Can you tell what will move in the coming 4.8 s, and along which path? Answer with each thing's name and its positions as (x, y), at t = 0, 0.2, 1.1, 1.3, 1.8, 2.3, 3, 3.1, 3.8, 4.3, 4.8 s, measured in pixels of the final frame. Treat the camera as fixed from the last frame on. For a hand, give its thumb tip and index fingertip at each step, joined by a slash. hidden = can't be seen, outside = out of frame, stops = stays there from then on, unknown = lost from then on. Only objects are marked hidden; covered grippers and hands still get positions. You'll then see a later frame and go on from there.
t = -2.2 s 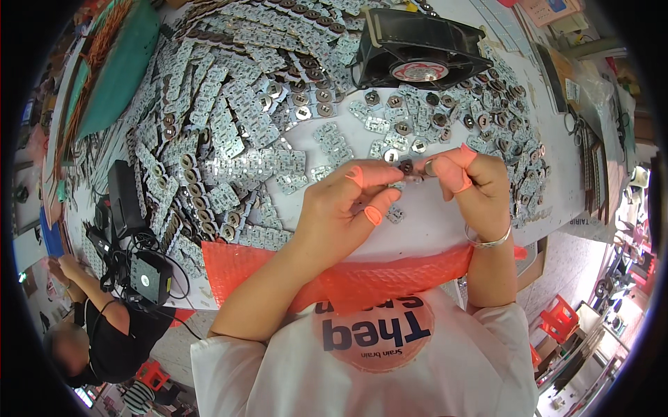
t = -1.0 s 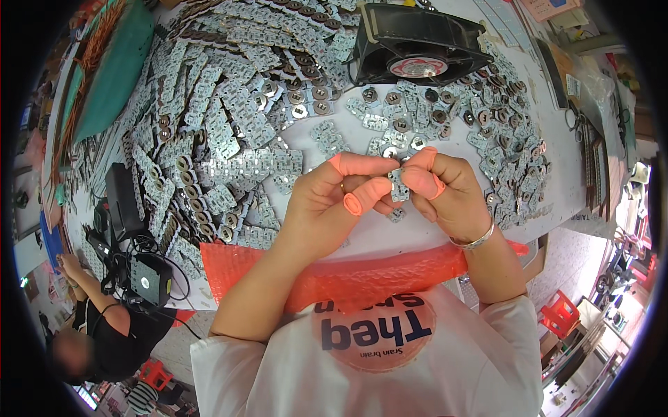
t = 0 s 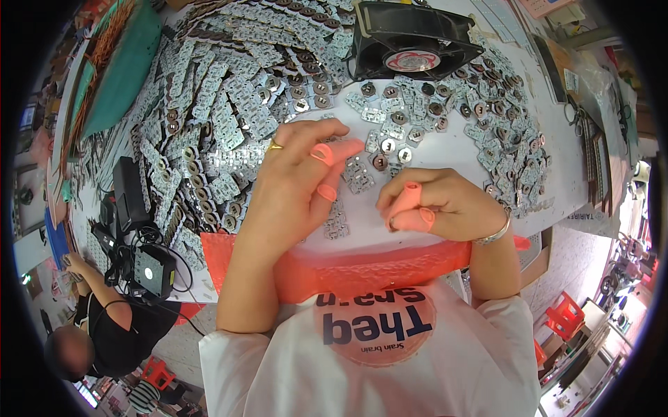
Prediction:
strip of small circuit boards: hidden hidden (371, 164) (379, 182) (378, 195) (383, 172) (388, 166) (389, 167) (370, 186) (369, 192) (366, 195)
left hand: (335, 167)/(354, 146) (335, 187)/(357, 164) (359, 165)/(367, 146) (369, 182)/(377, 164) (379, 205)/(376, 194) (370, 183)/(374, 166) (374, 177)/(378, 158) (373, 177)/(378, 157) (371, 192)/(370, 173) (372, 198)/(367, 185) (372, 199)/(367, 184)
right hand: (404, 205)/(404, 206) (422, 170)/(422, 176) (402, 180)/(396, 182) (410, 170)/(405, 170) (406, 195)/(403, 198) (403, 171)/(407, 172) (409, 160)/(410, 160) (408, 163)/(410, 161) (411, 176)/(411, 173) (411, 182)/(412, 179) (403, 194)/(404, 186)

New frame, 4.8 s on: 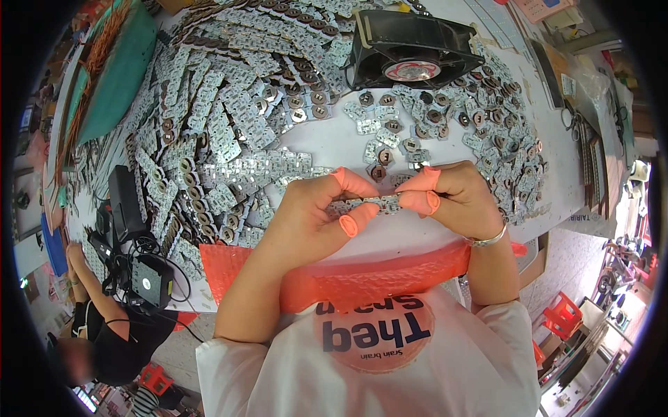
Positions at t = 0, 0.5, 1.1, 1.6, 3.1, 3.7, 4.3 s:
strip of small circuit boards: (365, 205) (363, 195) (368, 205) (384, 170) (365, 188) (364, 180) hidden
left hand: (371, 210)/(367, 194) (372, 203)/(369, 193) (375, 209)/(377, 194) (375, 183)/(376, 164) (378, 193)/(375, 177) (372, 188)/(371, 168) (353, 172)/(362, 145)
right hand: (403, 204)/(403, 196) (398, 197)/(396, 182) (412, 186)/(404, 196) (406, 167)/(409, 167) (408, 190)/(399, 183) (399, 179)/(398, 155) (435, 154)/(405, 151)

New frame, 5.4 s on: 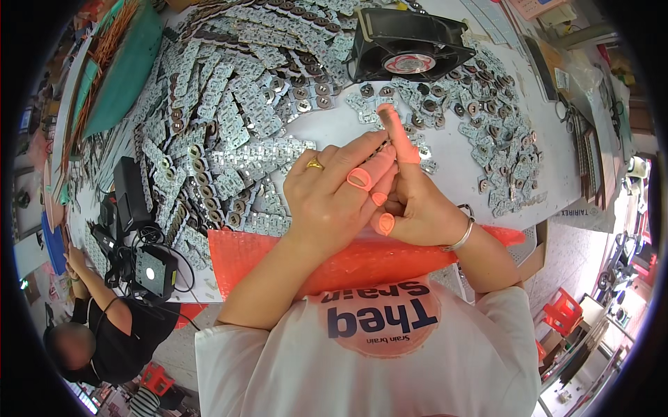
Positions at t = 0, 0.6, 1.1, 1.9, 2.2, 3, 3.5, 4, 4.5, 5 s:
strip of small circuit boards: (380, 150) (372, 159) (364, 166) (365, 190) (371, 194) (377, 193) (371, 187) (366, 183) (369, 180) (371, 177)
left hand: (381, 173)/(381, 151) (391, 182)/(388, 163) (385, 164)/(393, 145) (400, 191)/(415, 178) (399, 193)/(401, 187) (402, 195)/(409, 183) (398, 187)/(404, 176) (393, 172)/(394, 150) (385, 173)/(382, 156) (389, 170)/(389, 158)
right hand: (378, 214)/(388, 112) (379, 185)/(399, 104) (403, 168)/(413, 99) (432, 201)/(409, 237) (413, 256)/(412, 264) (428, 195)/(422, 101) (407, 177)/(420, 95) (394, 199)/(402, 104) (378, 191)/(392, 113) (392, 175)/(383, 112)

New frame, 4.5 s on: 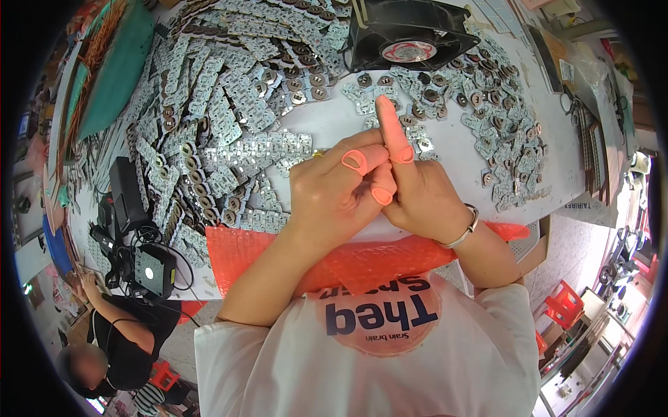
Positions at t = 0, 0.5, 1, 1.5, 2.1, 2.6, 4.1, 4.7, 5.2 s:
strip of small circuit boards: (367, 175) (370, 172) (324, 126) (335, 132) (346, 141) (334, 142) (354, 154) (362, 163) (358, 161)
left hand: (384, 167)/(381, 149) (388, 164)/(389, 151) (328, 127)/(324, 93) (338, 138)/(332, 100) (353, 149)/(354, 118) (336, 150)/(335, 126) (360, 163)/(359, 141) (366, 169)/(367, 149) (365, 166)/(363, 149)
right hand: (378, 185)/(391, 104) (392, 168)/(382, 103) (397, 165)/(395, 153) (485, 252)/(475, 260) (405, 143)/(398, 124) (402, 140)/(395, 119) (407, 152)/(410, 136) (402, 159)/(399, 138) (392, 166)/(384, 144)

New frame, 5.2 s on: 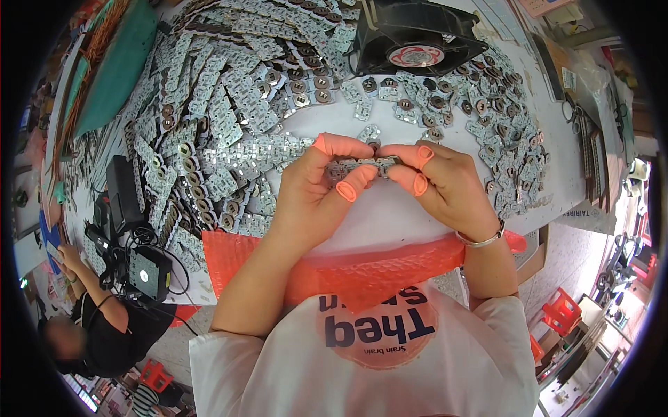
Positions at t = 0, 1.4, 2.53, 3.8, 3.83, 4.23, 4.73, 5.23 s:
strip of small circuit boards: (361, 167) (361, 166) (371, 167) (385, 170) (384, 170) (388, 167) (391, 156) (380, 168)
left hand: (367, 172)/(366, 155) (371, 176)/(365, 156) (377, 177)/(374, 153) (376, 181)/(370, 161) (374, 179)/(367, 159) (373, 178)/(372, 160) (376, 171)/(381, 149) (377, 176)/(370, 150)
right hand: (395, 172)/(387, 150) (407, 161)/(406, 164) (416, 153)/(411, 146) (402, 165)/(404, 168) (401, 166)/(404, 169) (405, 164)/(406, 171) (412, 152)/(407, 149) (399, 172)/(393, 166)

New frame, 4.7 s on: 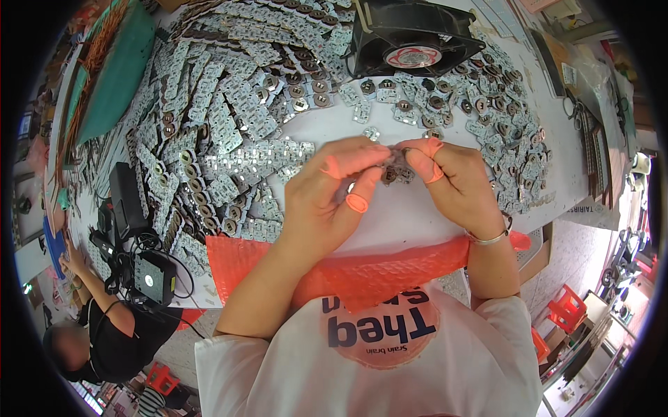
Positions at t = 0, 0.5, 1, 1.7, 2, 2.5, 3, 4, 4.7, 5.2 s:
strip of small circuit boards: (391, 158) (381, 171) (394, 171) (394, 170) (393, 165) (393, 175) (396, 166) hidden hidden hidden
wide strip of small circuit boards: hidden hidden hidden hidden hidden hidden hidden (343, 184) (345, 139) (354, 161)
left hand: (376, 173)/(380, 152) (377, 179)/(370, 153) (381, 186)/(377, 165) (378, 184)/(379, 166) (379, 179)/(385, 161) (381, 187)/(385, 165) (385, 191)/(378, 158) (344, 210)/(321, 182) (362, 172)/(346, 129) (357, 166)/(330, 114)
right hand: (412, 154)/(407, 151) (400, 174)/(394, 168) (408, 167)/(407, 173) (406, 165)/(406, 171) (403, 162)/(404, 156) (402, 175)/(398, 178) (407, 160)/(400, 172) (405, 171)/(397, 174) (407, 183)/(398, 172) (398, 174)/(400, 161)

